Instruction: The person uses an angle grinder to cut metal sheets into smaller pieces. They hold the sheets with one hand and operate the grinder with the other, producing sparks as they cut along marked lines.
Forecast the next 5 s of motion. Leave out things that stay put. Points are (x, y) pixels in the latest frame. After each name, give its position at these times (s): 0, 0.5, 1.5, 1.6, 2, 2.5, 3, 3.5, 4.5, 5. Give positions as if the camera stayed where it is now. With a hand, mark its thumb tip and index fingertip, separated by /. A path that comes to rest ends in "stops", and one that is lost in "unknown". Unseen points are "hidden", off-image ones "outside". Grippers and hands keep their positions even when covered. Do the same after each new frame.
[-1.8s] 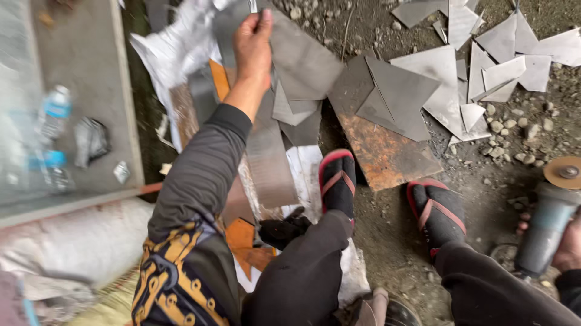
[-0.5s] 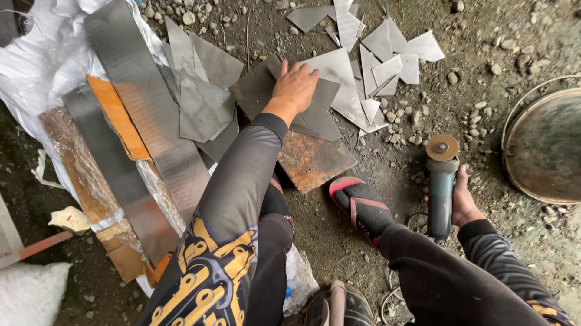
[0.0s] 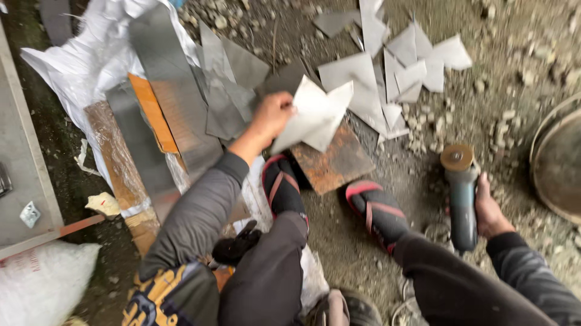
angle grinder: (461, 195) (491, 152) (425, 149) (424, 147) (426, 142) (428, 139) (427, 139) (424, 136) (431, 131) (430, 129)
marked angular metal sheet: (313, 115) (334, 127) (336, 124) (335, 123) (338, 124) (337, 126) (339, 125) stops
left hand: (298, 106)/(294, 103) (327, 122)/(323, 121) (334, 140)/(332, 120) (334, 138)/(334, 125) (338, 140)/(338, 135) (337, 142)/(337, 142) (338, 142)/(338, 142) (341, 141)/(339, 139) (344, 142)/(343, 138) (346, 141)/(344, 134)
right hand: (486, 169)/(450, 181) (489, 120)/(484, 145) (420, 130)/(431, 140) (419, 129)/(429, 139) (419, 122)/(433, 130) (420, 120)/(434, 129) (419, 120)/(435, 132) (417, 117)/(433, 128) (421, 114)/(439, 121) (421, 112)/(438, 120)

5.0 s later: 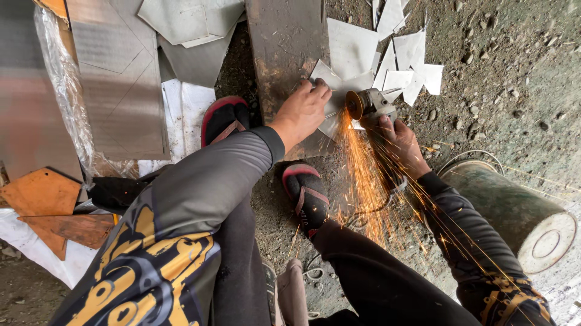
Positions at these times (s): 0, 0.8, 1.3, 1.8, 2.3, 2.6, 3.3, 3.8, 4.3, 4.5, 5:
angle grinder: (378, 135) (375, 131) (376, 126) (374, 123) (375, 119) (374, 116) (373, 123) (375, 130) (375, 133) stops
right hand: (383, 117)/(382, 129) (382, 114)/(380, 130) (380, 111)/(375, 119) (379, 106)/(377, 117) (377, 100)/(376, 109) (377, 97)/(377, 107) (378, 104)/(378, 118) (379, 113)/(382, 120) (377, 113)/(378, 123) (377, 116)/(378, 129) (376, 116)/(373, 122)

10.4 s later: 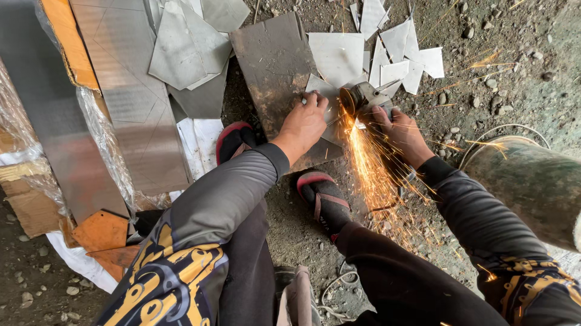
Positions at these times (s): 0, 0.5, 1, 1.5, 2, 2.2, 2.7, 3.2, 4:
angle grinder: (380, 127) (380, 127) (380, 124) (380, 124) (380, 123) (380, 123) (379, 120) (399, 137) (413, 166)
marked angular metal sheet: (329, 102) (328, 103) (328, 102) (329, 103) (330, 103) (329, 103) (328, 102) (322, 105) (314, 113)
left hand: (314, 123)/(311, 115) (313, 124)/(310, 117) (313, 126)/(310, 117) (313, 125)/(311, 117) (313, 126)/(310, 117) (312, 125)/(310, 118) (312, 126)/(309, 120) (306, 123)/(307, 110) (361, 140)/(355, 149)
right hand: (377, 109)/(381, 123) (375, 109)/(384, 123) (376, 108)/(381, 114) (375, 106)/(382, 119) (374, 103)/(386, 108) (374, 104)/(383, 115) (374, 102)/(378, 114) (417, 116)/(398, 127) (436, 148)/(411, 159)

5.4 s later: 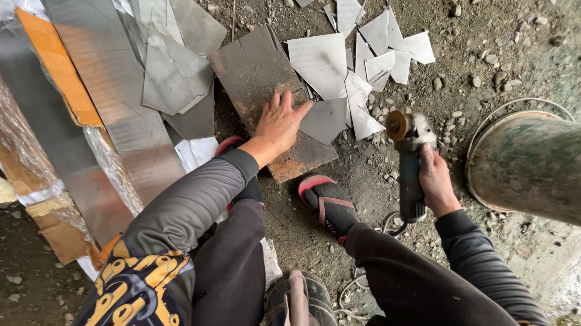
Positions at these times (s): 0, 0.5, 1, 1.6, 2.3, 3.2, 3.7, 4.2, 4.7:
angle grinder: (410, 163) (392, 161) (392, 160) (393, 161) (384, 149) stops
left hand: (286, 124)/(309, 102) (284, 127)/(303, 103) (302, 132)/(298, 110) (304, 130)/(297, 111) (312, 134)/(309, 103) (306, 135)/(306, 122) (303, 136)/(310, 116) (304, 136)/(309, 119) (307, 136)/(307, 122)
right hand: (427, 145)/(412, 152) (401, 144)/(396, 153) (398, 143)/(393, 150) (401, 144)/(397, 150) (387, 133)/(388, 140) (380, 134)/(389, 135) (379, 133)/(385, 131) stops

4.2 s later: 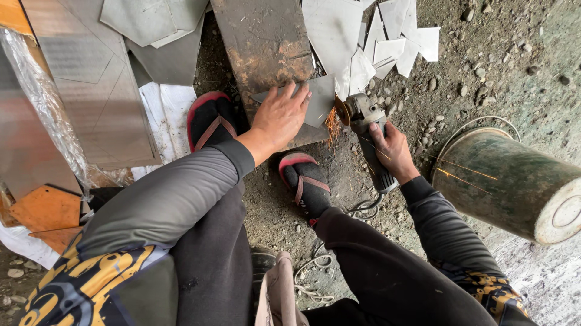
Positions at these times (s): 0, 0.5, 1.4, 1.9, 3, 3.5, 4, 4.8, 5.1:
angle grinder: (370, 139) (371, 140) (371, 138) (371, 137) (374, 134) (373, 129) (372, 126) stops
left hand: (296, 111)/(304, 93) (299, 112)/(302, 96) (296, 118)/(294, 109) stops
right hand: (373, 125)/(373, 122) (372, 126)/(373, 125) (374, 122)/(374, 123) (374, 124)/(376, 121) (375, 118)/(377, 126) (375, 113)/(376, 118) (374, 110)/(375, 117) stops

